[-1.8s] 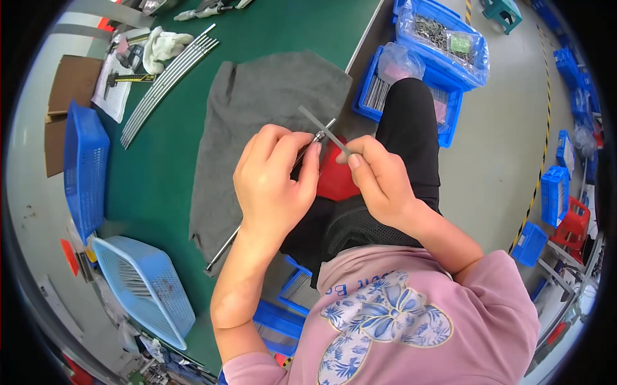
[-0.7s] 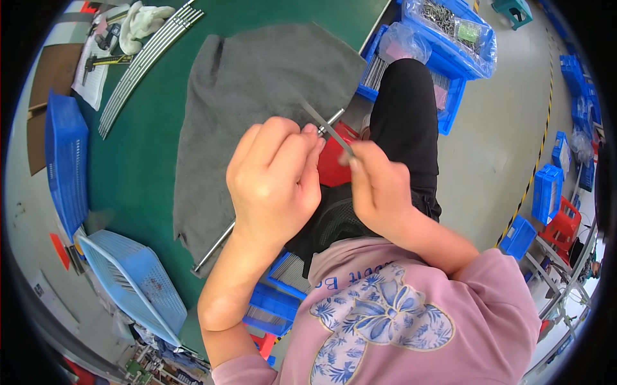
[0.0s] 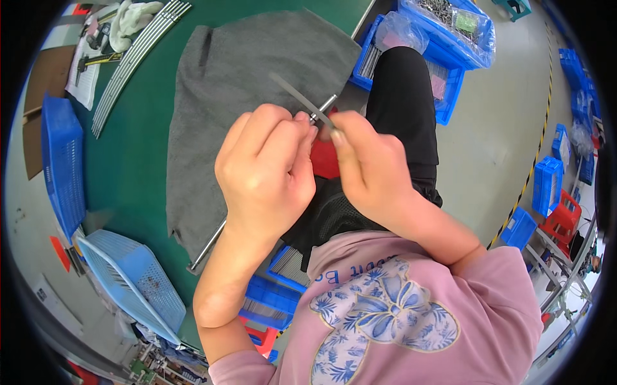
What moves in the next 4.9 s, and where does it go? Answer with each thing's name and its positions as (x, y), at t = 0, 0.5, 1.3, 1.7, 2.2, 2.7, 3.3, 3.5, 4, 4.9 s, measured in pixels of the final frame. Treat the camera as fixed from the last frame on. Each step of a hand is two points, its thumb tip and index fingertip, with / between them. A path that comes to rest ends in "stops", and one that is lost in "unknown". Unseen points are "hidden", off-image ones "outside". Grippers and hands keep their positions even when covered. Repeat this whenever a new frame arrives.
flat metal hand file: (304, 101) (319, 112) (325, 118) (296, 92) (308, 106) (325, 122) (327, 120) (310, 109) (295, 99) (340, 115)
long steel rod with collar: (222, 226) (221, 227) (222, 229) (218, 234) (218, 232) (223, 229) (224, 230) (222, 232) (219, 237) (213, 242)
right hand: (333, 140)/(329, 131) (338, 144)/(336, 134) (339, 147)/(341, 136) (323, 133)/(321, 121) (330, 141)/(330, 131) (339, 148)/(341, 139) (354, 151)/(350, 142) (335, 147)/(336, 136) (322, 139)/(328, 131) (359, 153)/(351, 147)

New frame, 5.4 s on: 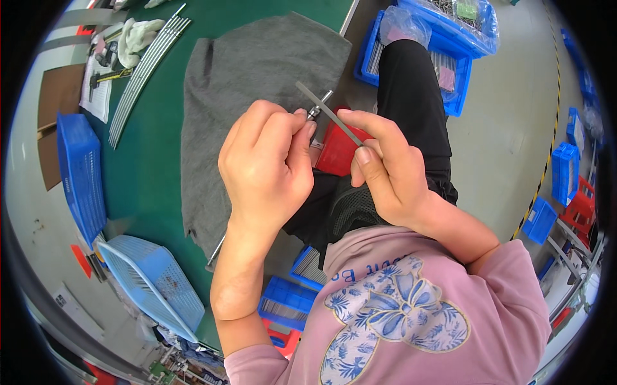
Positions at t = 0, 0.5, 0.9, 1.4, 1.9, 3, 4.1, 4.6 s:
flat metal hand file: (330, 114) (328, 113) (312, 101) (341, 123) (332, 90) (322, 113) (357, 114) (332, 96)
long steel rod with collar: (223, 240) (223, 237) (228, 231) (248, 230) (262, 206) (235, 238) (247, 221) (242, 224)
left hand: (304, 127)/(298, 126) (306, 125)/(301, 126) (310, 123)/(305, 123) (320, 144)/(317, 145) (330, 120)/(323, 124) (312, 131)/(307, 136) (322, 131)/(318, 130) (316, 128)/(311, 129)
right hand: (363, 148)/(345, 110) (362, 148)/(339, 115) (367, 144)/(332, 110) (375, 157)/(349, 132) (366, 126)/(343, 105) (353, 138)/(329, 115) (381, 146)/(356, 121) (366, 137)/(339, 111)

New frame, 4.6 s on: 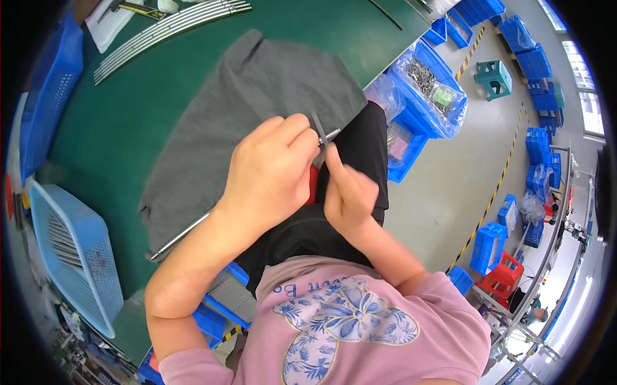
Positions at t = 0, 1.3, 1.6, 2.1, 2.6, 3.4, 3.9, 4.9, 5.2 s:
flat metal hand file: (321, 131) (312, 133) (304, 122) (307, 137) (310, 149) (322, 158) (332, 160) (300, 122) (303, 120)
long steel rod with collar: (204, 217) (188, 230) (181, 235) (184, 239) (190, 232) (190, 233) (204, 215) (199, 217) (198, 215)
left hand: (304, 152)/(305, 151) (298, 150)/(297, 150) (297, 148)/(296, 148) (295, 148)/(296, 148) (293, 149)/(292, 148) (292, 149)/(291, 148) (296, 156)/(296, 149) (296, 145)/(297, 147) (299, 144)/(298, 144)
right hand: (333, 174)/(325, 146) (328, 186)/(320, 150) (332, 173)/(320, 137) (333, 184)/(321, 149) (329, 200)/(319, 165) (341, 202)/(339, 172) (345, 200)/(347, 173) (328, 182)/(315, 140) (333, 177)/(318, 137)

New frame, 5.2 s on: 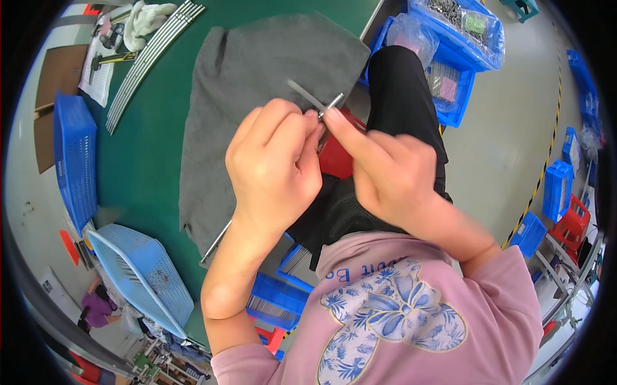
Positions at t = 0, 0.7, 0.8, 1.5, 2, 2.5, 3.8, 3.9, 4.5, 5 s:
flat metal hand file: (310, 98) (337, 123) (315, 103) (336, 125) (327, 120) (307, 102) (324, 118) (306, 103) (329, 124) (312, 112)
long steel rod with collar: (227, 226) (235, 221) (232, 224) (232, 226) (229, 229) (228, 230) (222, 242) (224, 241) stops
right hand: (367, 149)/(330, 113) (391, 182)/(351, 139) (379, 162)/(331, 116) (366, 166)/(342, 134) (359, 162)/(336, 134) (363, 154)/(333, 120) (349, 150)/(327, 126) (345, 149)/(323, 126) (359, 153)/(335, 130) (364, 156)/(333, 125)

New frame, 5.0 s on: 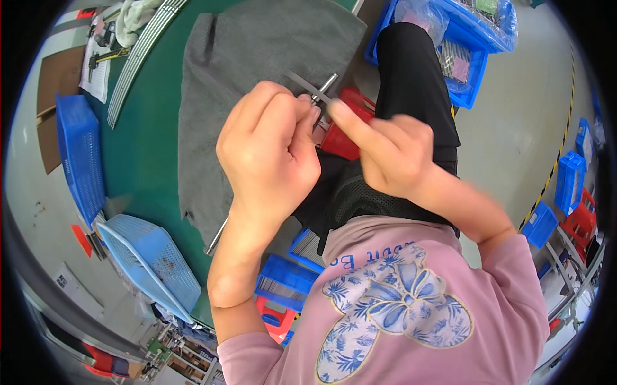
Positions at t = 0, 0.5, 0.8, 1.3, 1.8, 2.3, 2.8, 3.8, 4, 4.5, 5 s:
flat metal hand file: (310, 89) (339, 109) (373, 111) (369, 105) (374, 100) (406, 83) (399, 58) (388, 73) (413, 72) (348, 92) (354, 104)
long steel rod with collar: (224, 224) (217, 238) (214, 244) (214, 241) (130, 192) (161, 63) (149, 64) stops
long steel rod with collar: hidden hidden hidden hidden hidden hidden hidden (183, 316) (195, 238) (223, 204) (229, 204)
left hand: (308, 110)/(301, 117) (303, 109)/(296, 113) (302, 111)/(295, 113) (303, 114)/(297, 112) (145, 51)/(133, 52) (188, 17)/(182, 12) (141, 233)/(137, 229) (73, 243)/(41, 240) (248, 149)/(241, 82) (295, 117)/(298, 85) (306, 106)/(301, 93)
right hand: (369, 134)/(333, 102) (384, 147)/(362, 123) (401, 149)/(385, 124) (396, 142)/(384, 116) (399, 136)/(389, 113) (424, 119)/(415, 94) (422, 88)/(410, 65) (415, 112)/(404, 86) (425, 121)/(421, 92) (382, 135)/(364, 106) (388, 144)/(369, 117)

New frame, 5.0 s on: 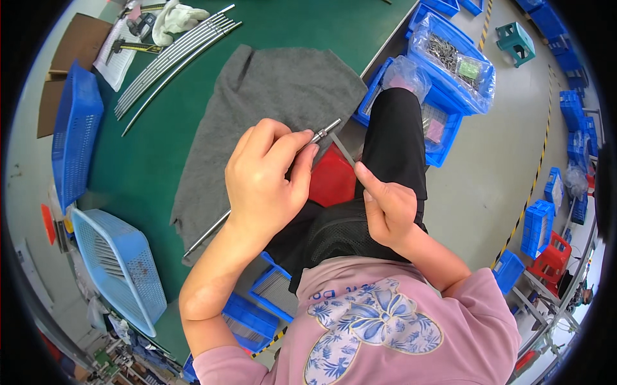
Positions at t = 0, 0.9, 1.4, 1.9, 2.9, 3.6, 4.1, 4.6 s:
flat metal hand file: (344, 151) (324, 131) (317, 117) (323, 130) (326, 136) (323, 130) (314, 118) (310, 115)
left hand: (307, 146)/(307, 134) (312, 151)/(310, 148) stops
right hand: (366, 189)/(356, 162) (362, 181)/(338, 147) (347, 175)/(329, 142) (341, 171)/(327, 145) (338, 169)/(327, 144) (342, 171)/(329, 142) (345, 170)/(327, 140) (353, 163)/(331, 138)

